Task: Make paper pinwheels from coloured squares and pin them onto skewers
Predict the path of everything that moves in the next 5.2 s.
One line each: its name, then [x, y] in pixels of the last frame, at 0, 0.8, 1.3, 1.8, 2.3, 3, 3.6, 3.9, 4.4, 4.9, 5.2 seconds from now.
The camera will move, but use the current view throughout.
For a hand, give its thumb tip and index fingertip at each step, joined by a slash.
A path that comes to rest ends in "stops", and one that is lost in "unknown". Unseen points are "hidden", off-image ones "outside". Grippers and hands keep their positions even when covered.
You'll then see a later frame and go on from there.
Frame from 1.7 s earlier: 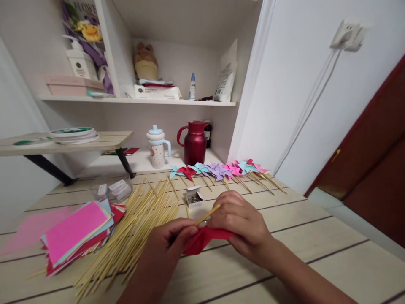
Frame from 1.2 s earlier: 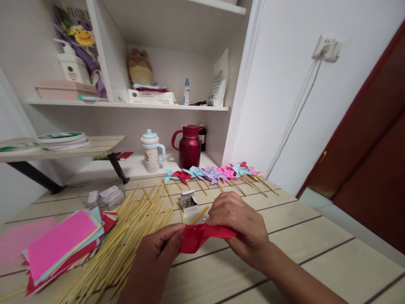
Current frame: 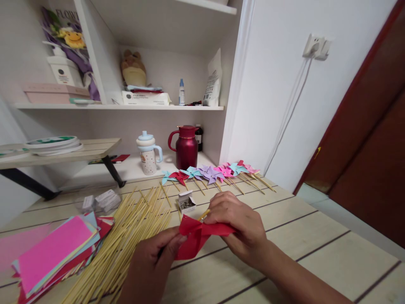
red paper pinwheel: [201, 233] [200, 234] [206, 241] [202, 233] [180, 268] [180, 268] [180, 268] [180, 268] [180, 272] [183, 257] [183, 223]
bamboo skewer: [200, 220] [192, 226] [190, 234] [190, 241] [176, 211] [161, 214] [173, 219] [172, 215] [152, 221] hidden hidden
small metal pin: hidden hidden hidden [205, 223] [176, 269] [176, 269] [176, 269] [176, 269] [176, 269] hidden hidden
left hand: [186, 236]/[183, 259] [169, 250]/[174, 235] [169, 257]/[177, 238] [178, 259]/[186, 243] [168, 226]/[171, 219] [160, 214]/[167, 224] [175, 223]/[178, 231] [171, 222]/[173, 222] [155, 223]/[158, 222] [141, 213]/[149, 208] [143, 218]/[153, 213]
right hand: [214, 225]/[204, 226] [212, 222]/[217, 219] [219, 231]/[210, 226] [214, 227]/[213, 214] [201, 207]/[197, 193] [193, 220]/[189, 220] [192, 224]/[189, 228] [191, 227]/[193, 238] [195, 266]/[198, 255] [192, 239]/[204, 243] [194, 214]/[202, 220]

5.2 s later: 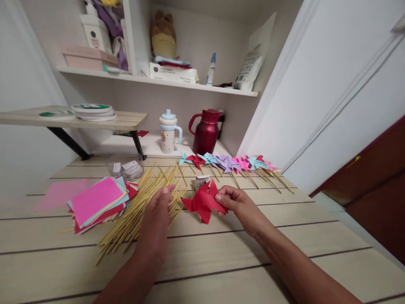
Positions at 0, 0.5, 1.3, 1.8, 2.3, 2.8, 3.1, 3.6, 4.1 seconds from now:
red paper pinwheel: [204, 201] [209, 192] [198, 210] [202, 216] [207, 225] [208, 227] [207, 223] [202, 208] [205, 199]
small metal pin: hidden hidden hidden [199, 212] [210, 204] [211, 212] [222, 224] stops
left hand: [168, 189]/[175, 187] [192, 191]/[197, 192] [196, 202]/[197, 203] [201, 205]/[203, 207] [208, 211]/[202, 197] [209, 212]/[208, 216] [205, 207]/[204, 211] [197, 198]/[197, 205] unknown
right hand: [215, 195]/[220, 202] [222, 187]/[221, 196] [209, 208]/[206, 208] [210, 209]/[202, 196] [208, 207]/[209, 212] [209, 201]/[211, 205] [220, 187]/[218, 199] [224, 187]/[213, 197] [216, 199]/[220, 203]

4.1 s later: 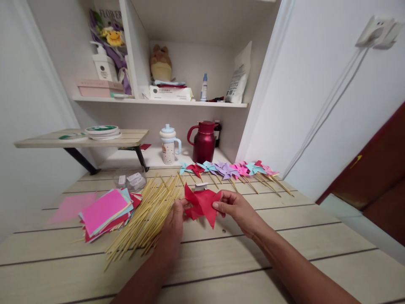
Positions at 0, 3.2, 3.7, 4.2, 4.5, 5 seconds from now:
red paper pinwheel: [201, 204] [105, 177] stops
right hand: [211, 204]/[216, 208] [225, 193]/[225, 191] stops

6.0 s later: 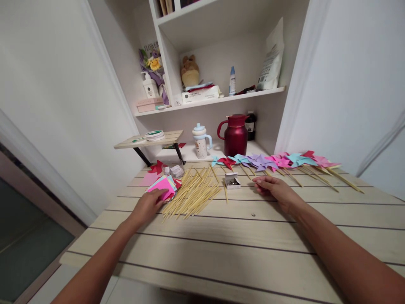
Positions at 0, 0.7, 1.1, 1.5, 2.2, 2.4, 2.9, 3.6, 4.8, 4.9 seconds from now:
bright pink paper square: [162, 188] [153, 181] [184, 179] [229, 185] [241, 194] [236, 196] [224, 185] [220, 190] [221, 184] [221, 183]
left hand: [166, 200]/[170, 193] [154, 192]/[157, 187] [176, 174]/[178, 170] [217, 176]/[217, 174] [227, 193]/[229, 179] [233, 195]/[233, 185] [218, 184]/[219, 182] [219, 184]/[220, 182] [218, 183]/[224, 182] [219, 184]/[225, 182]
right hand: [255, 183]/[254, 182] [255, 182]/[256, 181] [249, 176]/[246, 174] [244, 181]/[244, 167] [243, 177]/[246, 167] [240, 179]/[241, 170] [235, 183]/[237, 171] [232, 188]/[233, 175] [229, 193]/[232, 196] [229, 191]/[232, 195]

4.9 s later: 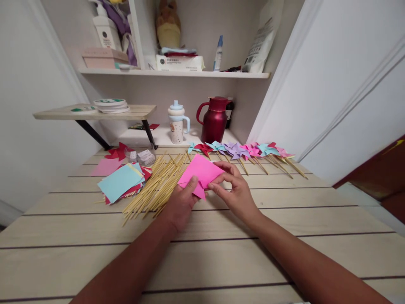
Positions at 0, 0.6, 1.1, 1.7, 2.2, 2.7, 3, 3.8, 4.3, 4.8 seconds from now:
bright pink paper square: [201, 174] [203, 169] [202, 172] [201, 174] [207, 181] [210, 182] [216, 174] [212, 177] [208, 180] [206, 182]
left hand: [199, 176]/[205, 172] [202, 176]/[208, 176] [205, 179]/[206, 174] [204, 180]/[204, 183] [203, 186]/[200, 193] [205, 187]/[205, 189] [194, 173]/[189, 169] [209, 181]/[213, 181] [207, 183]/[206, 186] [206, 183]/[204, 187]
right hand: [210, 184]/[212, 188] [211, 179]/[214, 185] [212, 181]/[216, 188] [209, 184]/[212, 188] [213, 185]/[214, 162] [212, 183]/[214, 183] [220, 170]/[218, 168] [216, 175]/[212, 173] [212, 178]/[207, 173] [213, 177]/[207, 182]

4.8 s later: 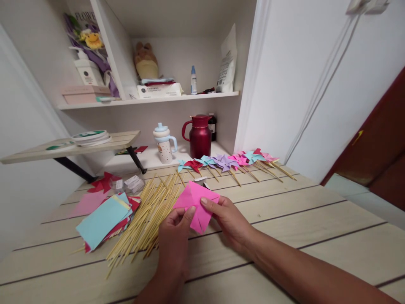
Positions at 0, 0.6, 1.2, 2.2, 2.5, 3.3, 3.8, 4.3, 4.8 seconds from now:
bright pink paper square: [197, 206] [202, 200] [197, 206] [184, 201] [187, 202] [189, 204] [190, 205] [189, 202] [197, 206]
left hand: [197, 207]/[195, 212] [192, 201]/[199, 200] [197, 207]/[199, 211] [183, 202]/[187, 210] [187, 205]/[188, 216] [193, 208]/[195, 212] [191, 208]/[195, 217] [190, 207]/[185, 223] [195, 211]/[196, 220]
right hand: [202, 200]/[197, 206] [204, 199]/[201, 199] [199, 206]/[198, 205] [195, 220]/[190, 217] [194, 218]/[197, 222] [197, 211]/[206, 219] [196, 213]/[206, 220] [202, 204]/[207, 179] [198, 211]/[199, 211]

